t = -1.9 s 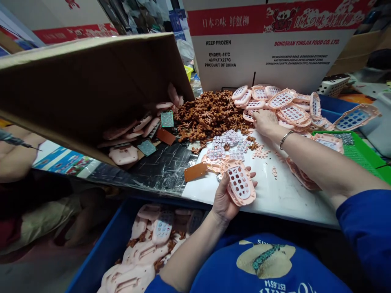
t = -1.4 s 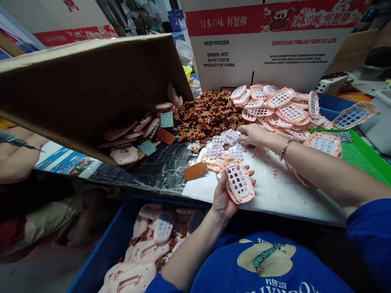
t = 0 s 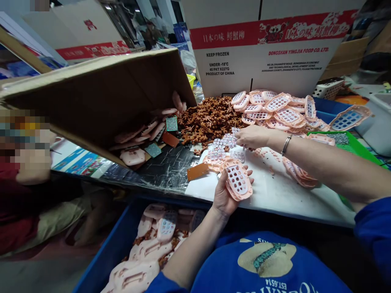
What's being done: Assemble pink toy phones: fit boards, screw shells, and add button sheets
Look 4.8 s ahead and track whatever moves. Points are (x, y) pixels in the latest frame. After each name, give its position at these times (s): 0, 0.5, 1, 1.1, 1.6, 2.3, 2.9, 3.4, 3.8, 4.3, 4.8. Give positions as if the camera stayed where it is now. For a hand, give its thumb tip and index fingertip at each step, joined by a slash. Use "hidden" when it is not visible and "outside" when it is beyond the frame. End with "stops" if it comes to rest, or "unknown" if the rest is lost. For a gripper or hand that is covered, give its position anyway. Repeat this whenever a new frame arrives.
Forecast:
pink toy phone shell: (238, 181) (245, 183) (242, 183) (241, 183) (242, 182) (245, 177) (243, 177) (251, 181) stops
white button sheet: (237, 135) (243, 179) (242, 181) (240, 180) (241, 180) (243, 175) (242, 176) (250, 178) stops
left hand: (227, 168)/(239, 164) (234, 172)/(246, 165) (230, 175)/(243, 165) (228, 173)/(238, 163) (230, 171)/(241, 164) (238, 176)/(242, 161) (238, 181)/(243, 160) (242, 173)/(258, 168) (238, 172)/(253, 165) stops
right hand: (243, 142)/(244, 146) (255, 187)/(243, 183) (270, 173)/(261, 169) (274, 165)/(269, 164) (272, 168)/(269, 169) (264, 184)/(262, 186) (264, 196)/(254, 191) (260, 191)/(253, 193) (267, 187)/(258, 186) (261, 203)/(254, 196) (262, 200)/(252, 194)

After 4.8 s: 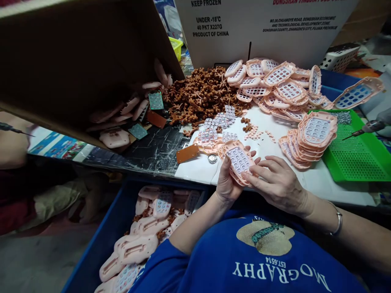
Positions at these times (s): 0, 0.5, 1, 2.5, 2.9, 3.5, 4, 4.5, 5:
pink toy phone shell: (239, 162) (244, 164) (235, 160) (225, 157) (252, 129) hidden hidden hidden (262, 126)
pink toy phone shell: hidden hidden hidden hidden (233, 158) (220, 165) (222, 161) (220, 166) (233, 166)
white button sheet: (239, 160) (244, 163) (234, 158) (225, 156) (252, 128) hidden hidden hidden (262, 125)
white button sheet: hidden hidden hidden (228, 107) (228, 107) (228, 107) (225, 115) (221, 128) (254, 157)
left hand: (227, 156)/(243, 146) (232, 153)/(245, 147) (221, 146)/(233, 141) (212, 146)/(227, 140) (221, 142)/(235, 139) (208, 150)/(223, 146) (214, 145)/(232, 145) (211, 150)/(228, 148) (226, 154)/(237, 151)
right hand: (253, 182)/(242, 176) (258, 184)/(249, 182) (249, 153)/(259, 132) (239, 176)/(235, 170) (257, 149)/(258, 151) (244, 129)/(241, 130) (231, 111)/(223, 107) (231, 125)/(224, 131) (264, 158)/(252, 162)

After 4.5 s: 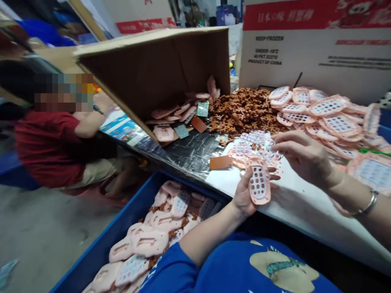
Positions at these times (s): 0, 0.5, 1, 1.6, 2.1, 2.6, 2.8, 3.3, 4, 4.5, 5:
pink toy phone shell: (258, 182) (274, 187) (283, 198) (273, 194) (254, 186) (257, 186) (258, 185) (264, 183) (265, 185) (267, 187) (269, 187)
white button sheet: (273, 146) (304, 184) (287, 186) (274, 191) (255, 183) (258, 184) (259, 182) (265, 181) (265, 183) (267, 184) (269, 185)
left hand: (253, 164)/(269, 166) (271, 173)/(279, 172) (275, 175)/(285, 176) (263, 177)/(277, 178) (243, 166)/(263, 168) (246, 165)/(265, 168) (247, 165)/(267, 167) (254, 165)/(271, 165) (251, 167)/(277, 170) (255, 168)/(282, 176) (257, 169)/(284, 178)
right hand: (282, 146)/(272, 150) (312, 188)/(300, 190) (292, 192)/(282, 187) (282, 204)/(270, 195) (288, 169)/(282, 169) (287, 176)/(288, 179) (290, 176)/(287, 174) (292, 191)/(286, 189) (280, 210)/(273, 198) (278, 213)/(272, 200) (277, 215)/(274, 201)

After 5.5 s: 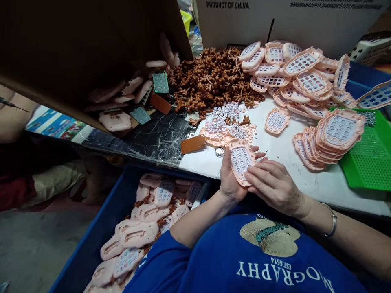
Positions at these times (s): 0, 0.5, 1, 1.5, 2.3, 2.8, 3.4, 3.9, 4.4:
pink toy phone shell: (242, 163) (274, 117) stops
pink toy phone shell: hidden hidden hidden hidden (261, 78) (239, 121) (241, 125) (239, 125) (237, 130)
white button sheet: (241, 161) (274, 116) stops
left hand: (227, 147)/(255, 151) (230, 140)/(247, 136) (237, 151)/(246, 150) (250, 147)/(254, 146) (250, 123)/(247, 117) (233, 117)/(233, 109) (235, 119)/(233, 110) (233, 119)/(233, 109) (226, 116)/(235, 112)
right hand: (250, 187)/(246, 177) (269, 134)/(269, 133) (249, 129)/(247, 129) (262, 72)/(261, 72) (274, 73)/(273, 82) (281, 25)/outside unknown

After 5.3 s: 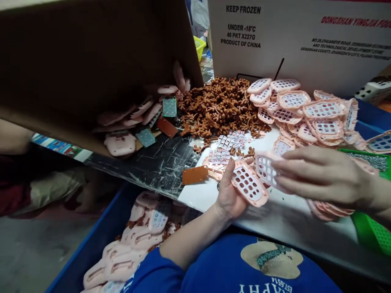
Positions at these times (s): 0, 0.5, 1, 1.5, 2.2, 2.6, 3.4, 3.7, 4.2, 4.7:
pink toy phone shell: (270, 171) (259, 191) (270, 239) hidden hidden hidden hidden hidden hidden hidden
pink toy phone shell: (293, 99) (293, 99) (294, 99) (264, 201) (252, 261) (231, 215) (253, 231) (253, 236) (251, 237) (245, 233)
right hand: (290, 183)/(277, 182) (267, 176)/(252, 175) (287, 101)/(288, 103) (244, 193)/(259, 194) (263, 175)/(258, 175) (266, 180)/(262, 183) (270, 219)/(267, 217) (270, 258)/(260, 254) (262, 277)/(256, 264) (261, 259)/(252, 258)

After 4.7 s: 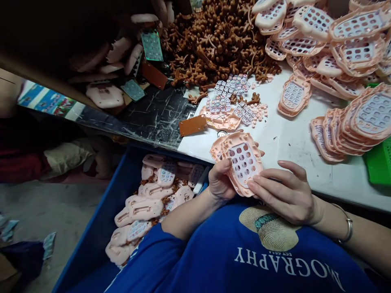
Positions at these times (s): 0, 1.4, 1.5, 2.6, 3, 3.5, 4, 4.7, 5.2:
pink toy phone shell: (243, 164) (235, 160) (235, 160) (240, 160) (242, 162) (240, 156) (248, 157) (248, 151) (247, 151)
white button sheet: (244, 113) (243, 108) (244, 100) (237, 155) (241, 158) (240, 152) (247, 154) (248, 147) (246, 147)
left hand: (228, 162)/(248, 143) (216, 150)/(237, 137) (217, 150)/(237, 137) (231, 161)/(239, 141) (230, 159)/(244, 140) (223, 146)/(242, 130) (232, 149)/(245, 137) (233, 139)/(253, 128) (228, 138)/(253, 129)
right hand: (260, 194)/(250, 193) (249, 112)/(248, 115) (252, 106)/(251, 112) (247, 172)/(247, 168) (250, 183)/(242, 160) (255, 188)/(249, 176) (253, 196)/(244, 157) (260, 183)/(256, 175) (262, 181)/(257, 177)

